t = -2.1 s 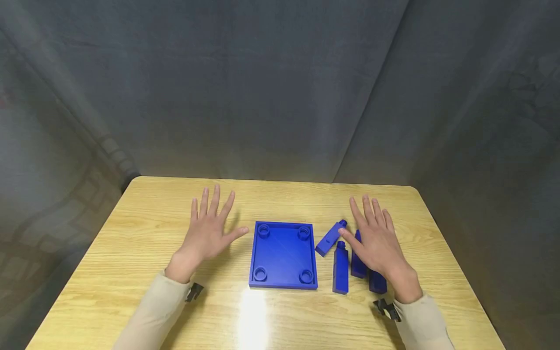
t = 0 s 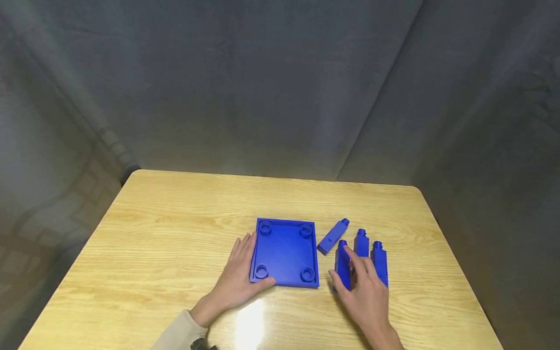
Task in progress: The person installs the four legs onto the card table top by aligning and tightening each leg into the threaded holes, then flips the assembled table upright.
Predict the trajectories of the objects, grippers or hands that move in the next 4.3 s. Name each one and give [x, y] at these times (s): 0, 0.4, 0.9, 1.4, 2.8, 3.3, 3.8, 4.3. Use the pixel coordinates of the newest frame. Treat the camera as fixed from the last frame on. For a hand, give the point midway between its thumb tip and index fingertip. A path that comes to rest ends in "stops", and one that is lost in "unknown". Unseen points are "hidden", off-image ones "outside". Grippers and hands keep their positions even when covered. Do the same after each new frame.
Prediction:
blue table leg: [342, 265] [342, 265] [342, 267] [342, 267] [351, 260] [361, 261] [349, 250] [314, 213]
right hand: [342, 263] [342, 268] [337, 273] [341, 273] [369, 263] [385, 255] [377, 239] [340, 201]

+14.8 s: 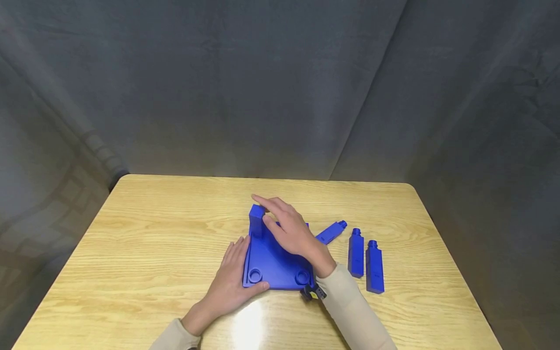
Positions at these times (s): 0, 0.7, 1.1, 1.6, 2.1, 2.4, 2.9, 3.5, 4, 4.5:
right hand: [259, 207] [261, 213] [261, 210] [258, 210] [262, 212] [262, 213] [261, 214] [271, 208] [296, 219] [319, 229]

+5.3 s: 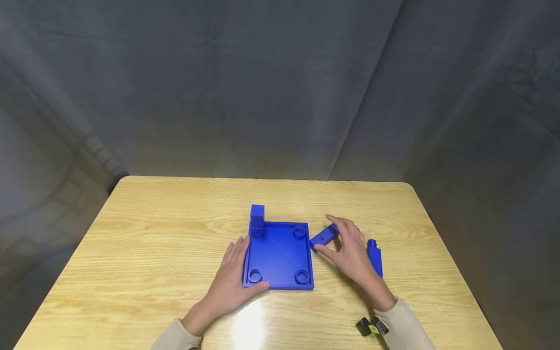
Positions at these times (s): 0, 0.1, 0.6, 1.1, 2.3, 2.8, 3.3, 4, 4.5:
blue table leg: [326, 235] [326, 235] [327, 236] [326, 239] [328, 232] [327, 229] [326, 224] [313, 215] [307, 220]
right hand: [325, 232] [324, 235] [320, 244] [321, 248] [325, 237] [329, 231] [329, 225] [319, 212] [311, 218]

